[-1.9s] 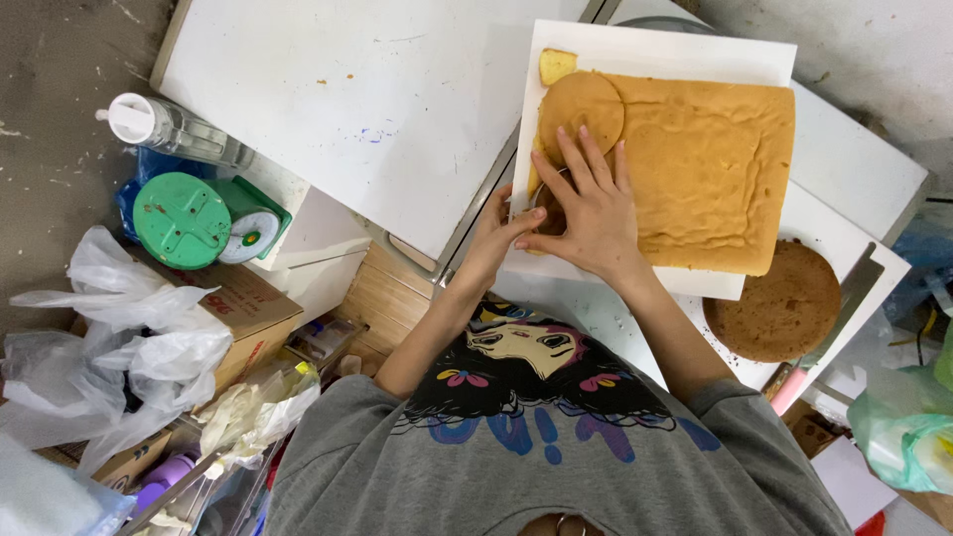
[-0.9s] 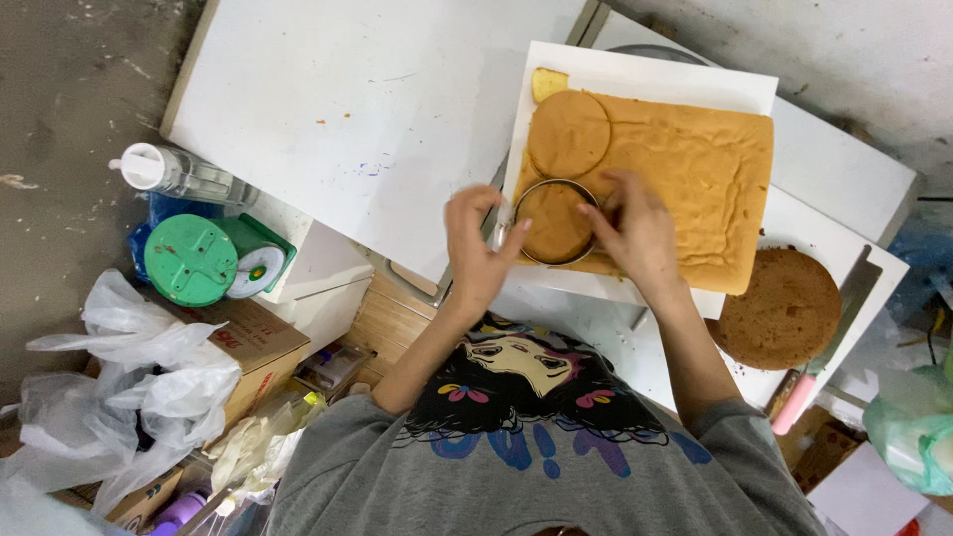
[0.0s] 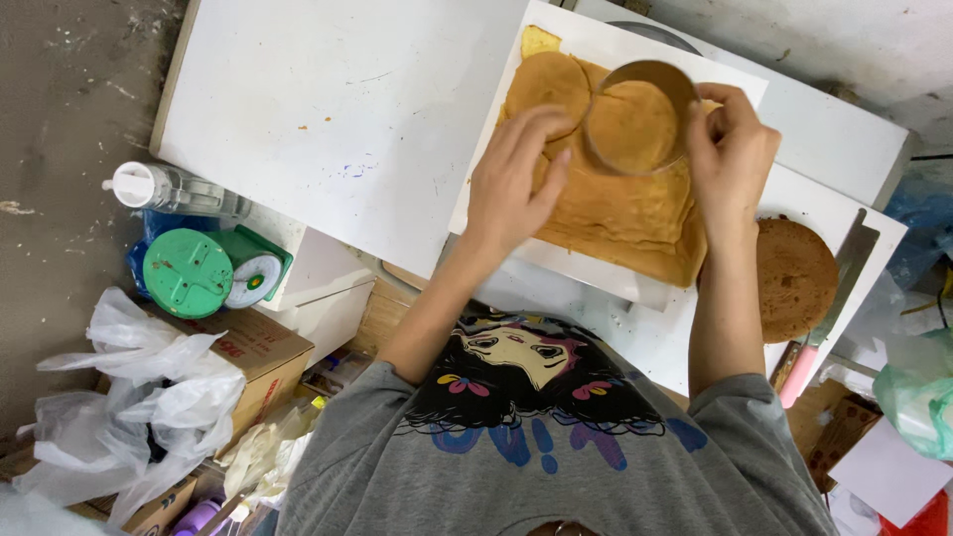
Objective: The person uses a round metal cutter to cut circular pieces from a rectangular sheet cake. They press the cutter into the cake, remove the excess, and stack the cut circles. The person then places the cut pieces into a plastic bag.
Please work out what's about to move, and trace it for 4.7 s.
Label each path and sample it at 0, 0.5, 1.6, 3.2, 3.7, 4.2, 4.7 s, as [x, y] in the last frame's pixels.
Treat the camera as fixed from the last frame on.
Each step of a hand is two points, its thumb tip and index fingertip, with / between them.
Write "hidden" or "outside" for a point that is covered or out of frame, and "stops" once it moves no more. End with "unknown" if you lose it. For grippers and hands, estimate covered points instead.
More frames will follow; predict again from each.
golden cake round: [546, 94] [565, 90] [541, 88] [565, 105] stops
triangular cake scrap: hidden hidden [585, 78] [568, 6] [580, 43] [581, 54] [581, 54]
left hand: [560, 157]/[559, 127] [559, 83]/[522, 70] [537, 81]/[500, 49] outside [574, 30]/[559, 10] [568, 116]/[570, 88] [588, 113]/[586, 103]
right hand: [695, 101]/[697, 91] [708, 114]/[701, 109] [698, 99]/[694, 91] [688, 101]/[682, 96] [674, 106]/[675, 90] [676, 126]/[684, 100] [682, 116]/[679, 113]

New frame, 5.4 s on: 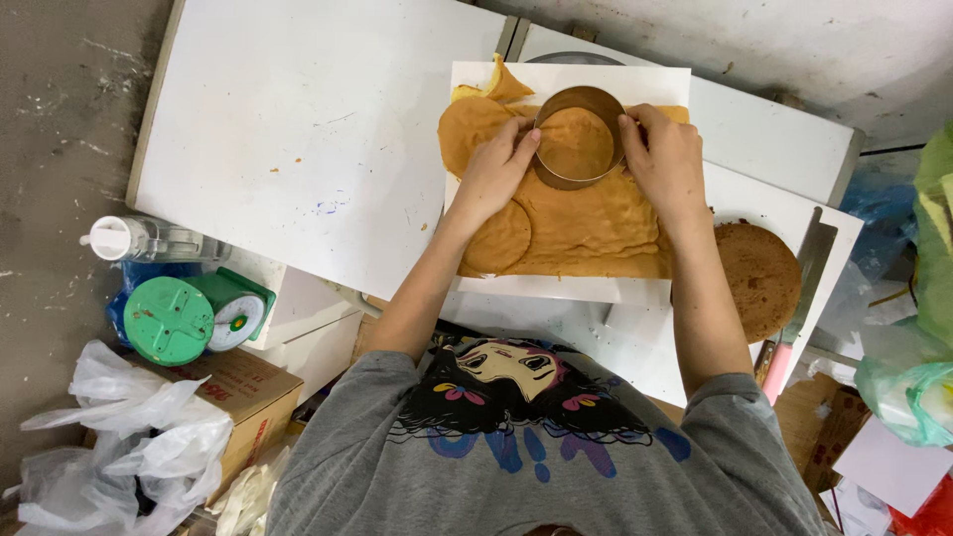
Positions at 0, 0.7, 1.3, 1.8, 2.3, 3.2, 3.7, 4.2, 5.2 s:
round metal cutter: [578, 137] [583, 146] [586, 159] [591, 166] [590, 158] [621, 147] [606, 181] [608, 181] [564, 214]
golden cake round: [497, 237] [497, 237] [497, 237] [497, 237] [497, 237] [497, 237] [491, 210] [470, 188] [513, 137]
left hand: [537, 131]/[531, 126] [577, 98]/[570, 54] [582, 124]/[571, 72] [582, 126]/[567, 75] [549, 105]/[547, 92] [546, 152]/[547, 139] [499, 205]/[462, 197] [472, 168]/[443, 140] [522, 190]/[522, 205]
right hand: [625, 115]/[625, 121] [588, 69]/[601, 36] [591, 93]/[603, 58] [589, 108]/[608, 69] [591, 181]/[630, 87] [589, 205]/[688, 98] [586, 224]/[674, 144] [589, 225]/[674, 146] [538, 261]/[610, 167]

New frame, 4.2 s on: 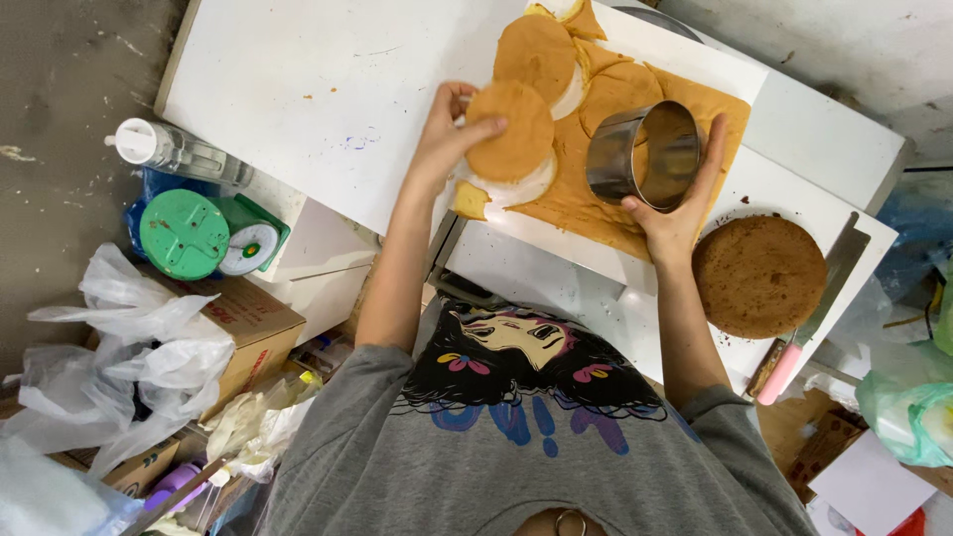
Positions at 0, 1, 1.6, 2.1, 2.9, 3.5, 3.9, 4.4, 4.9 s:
round metal cutter: [645, 155] [593, 184] [602, 188] [608, 190] [613, 186] [619, 211] [613, 219] [611, 220] [618, 206]
golden cake round: [508, 131] [576, 61] stops
left hand: [504, 123]/[478, 90] [553, 153]/[549, 171] [565, 169]/[560, 165] [568, 170]/[566, 177] [575, 161]/[557, 137] [653, 203]/[658, 141] [654, 203]/[662, 137] [643, 216]/[654, 153] [569, 159]/[592, 155]
right hand: [617, 199]/[721, 126] [559, 229]/[651, 138] [633, 206]/[657, 172] [649, 200]/[665, 172] [679, 181]/[691, 148] [602, 165]/[609, 124] [604, 170]/[608, 133] [608, 174]/[612, 134] [617, 245]/[658, 152]

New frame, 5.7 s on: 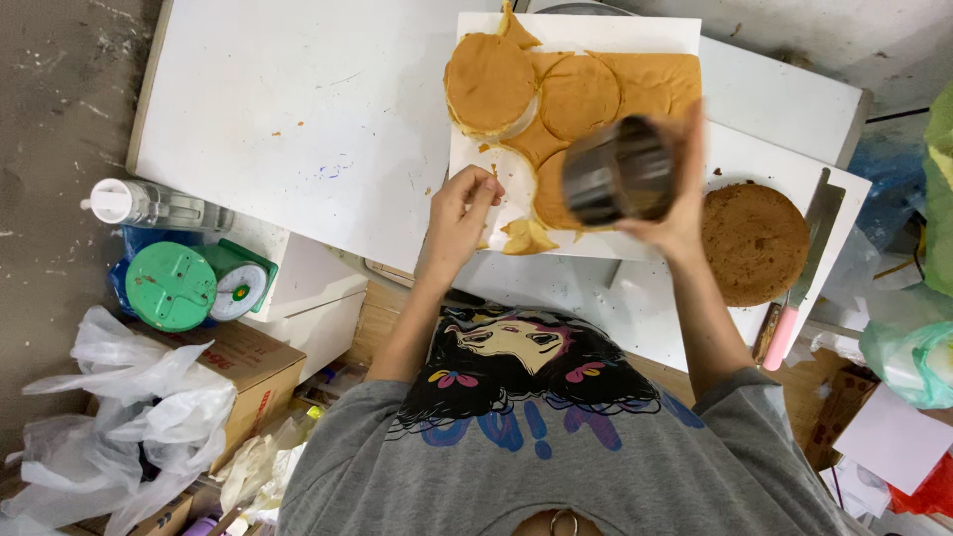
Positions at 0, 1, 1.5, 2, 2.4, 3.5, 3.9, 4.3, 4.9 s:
round metal cutter: [619, 173] [688, 142] [714, 151] [663, 205] [620, 207] [609, 215] [608, 215] [623, 205] [634, 212]
golden cake round: [563, 189] [564, 183] [595, 79] stops
left hand: [491, 181]/[496, 196] [562, 190]/[518, 159] [586, 56]/[568, 26] [588, 87]/[577, 39] [576, 208]/[569, 189] [561, 206]/[562, 191] [563, 208]/[562, 198] [586, 192]/[571, 157] [661, 201]/[675, 143]
right hand: [608, 223]/[700, 110] [737, 181]/[715, 140] [773, 199]/[736, 130] [638, 259]/[751, 155] [654, 238]/[704, 185] [638, 253]/[661, 226] [637, 252]/[667, 223] [679, 211]/[721, 160] [690, 146]/[694, 114]

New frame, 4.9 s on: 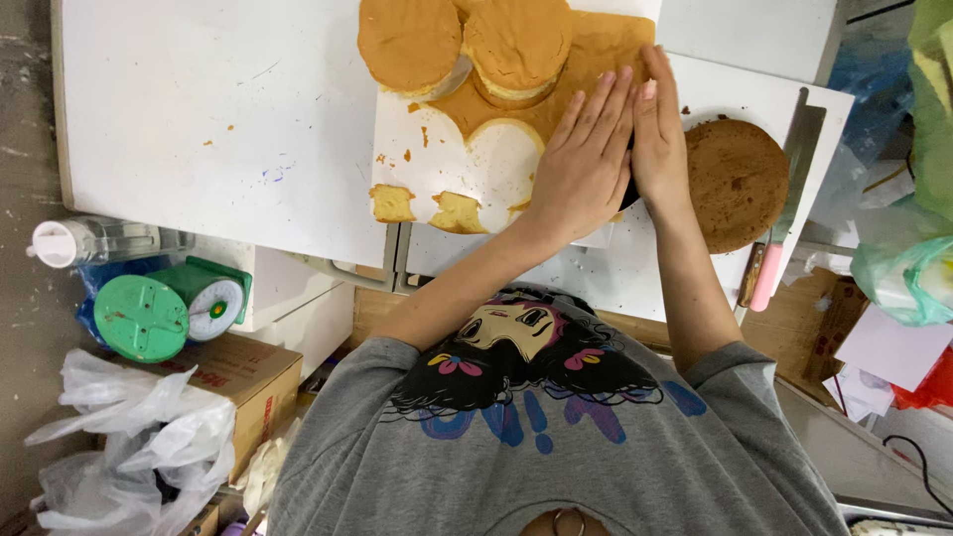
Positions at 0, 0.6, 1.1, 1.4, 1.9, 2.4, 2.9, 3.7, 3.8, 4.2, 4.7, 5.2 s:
round metal cutter: [599, 170] [600, 175] [601, 168] [595, 167] [585, 164] [585, 164] [585, 164] [566, 175] [567, 177] [591, 162] [453, 181] [467, 188]
rectangular golden sheet cake: [579, 86] [579, 86] [607, 61] [575, 59] [589, 67] [585, 80] [579, 89] [565, 89] stops
white rectangular cake board: [514, 104] [514, 104] [519, 80] [503, 98] [517, 94] [513, 96] [510, 97] [499, 104] stops
golden cake round: hidden hidden hidden hidden [585, 163] [585, 163] [585, 163] [566, 175] [568, 176] [598, 158] [450, 157] [461, 163]
jagged cake scrap: [457, 211] [457, 211] [457, 211] [457, 211] [457, 211] [457, 211] [457, 211] [457, 211] [457, 211] [416, 167] stops
left hand: [627, 152]/[633, 86] [622, 163]/[630, 99] [617, 173]/[631, 109] [622, 149]/[623, 85] [328, 129]/[332, 101] [404, 182]/[438, 143] [401, 191]/[434, 163] [412, 230]/[391, 209] [452, 236]/[407, 202] [444, 181]/[422, 150] [505, 167]/[497, 166] [510, 183]/[502, 184]
right hand: [649, 87]/[651, 48] [645, 97]/[670, 54] [654, 111]/[692, 67] [634, 126]/[663, 87] [673, 152]/[641, 135] [647, 158]/[618, 140] [652, 163]/[612, 141] [546, 217]/[623, 126] [551, 216]/[627, 125] [570, 204]/[680, 109] [468, 227]/[497, 126] [475, 232]/[484, 151]

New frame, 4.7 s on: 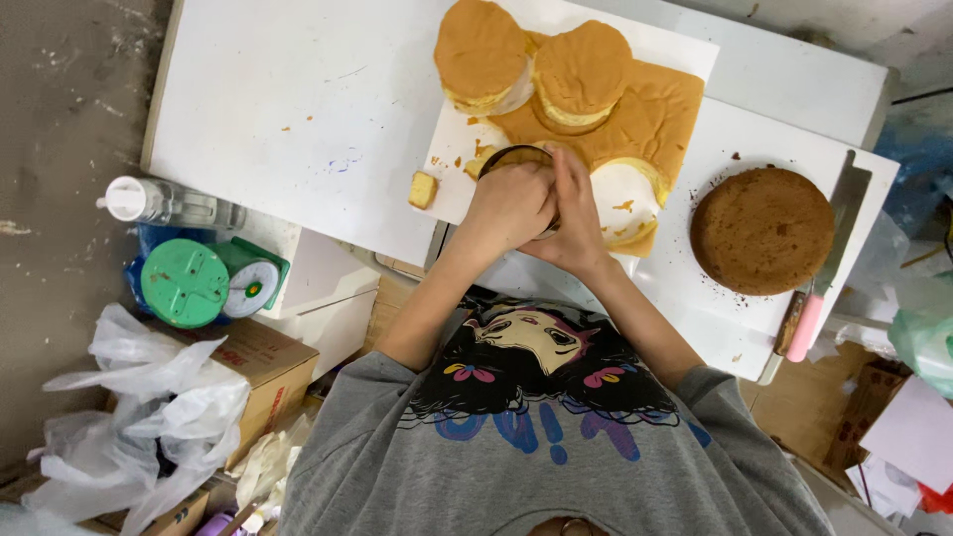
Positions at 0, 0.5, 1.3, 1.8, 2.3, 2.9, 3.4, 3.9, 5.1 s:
round metal cutter: [520, 188] [527, 198] [788, 165] [772, 201] [742, 198] [709, 201] [686, 236] [666, 254] [748, 231]
rectangular golden sheet cake: [630, 122] [630, 122] [630, 122] [630, 122] [630, 122] [630, 122] [630, 122] [630, 122] [688, 135]
golden cake round: [582, 70] [582, 70] [582, 70] [582, 70] [582, 70] [582, 70] [582, 70] [584, 75] [556, 73]
golden cake round: [517, 167] [520, 176] [567, 209] stops
small square cake scrap: [423, 189] [423, 189] [423, 189] [423, 189] [423, 189] [474, 256] hidden hidden hidden
curved cake scrap: [636, 240] [636, 240] [645, 265] [646, 232] [686, 249] [470, 213] [477, 182] [465, 174] [465, 174]
left hand: [555, 189]/[547, 187] [554, 205]/[545, 205] [614, 274]/[636, 246] [623, 246]/[654, 233] [635, 258]/[658, 242] [466, 230]/[437, 191] [492, 195]/[446, 161] [605, 108]/[638, 66] [630, 166]/[729, 54]
right hand: [510, 239]/[557, 149] [515, 246]/[541, 169] [758, 210]/[861, 175] [756, 232]/[840, 199] [746, 226]/[810, 188] [716, 229]/[769, 182] [694, 264]/[728, 216] [624, 278]/[700, 236] [761, 271]/[762, 215]

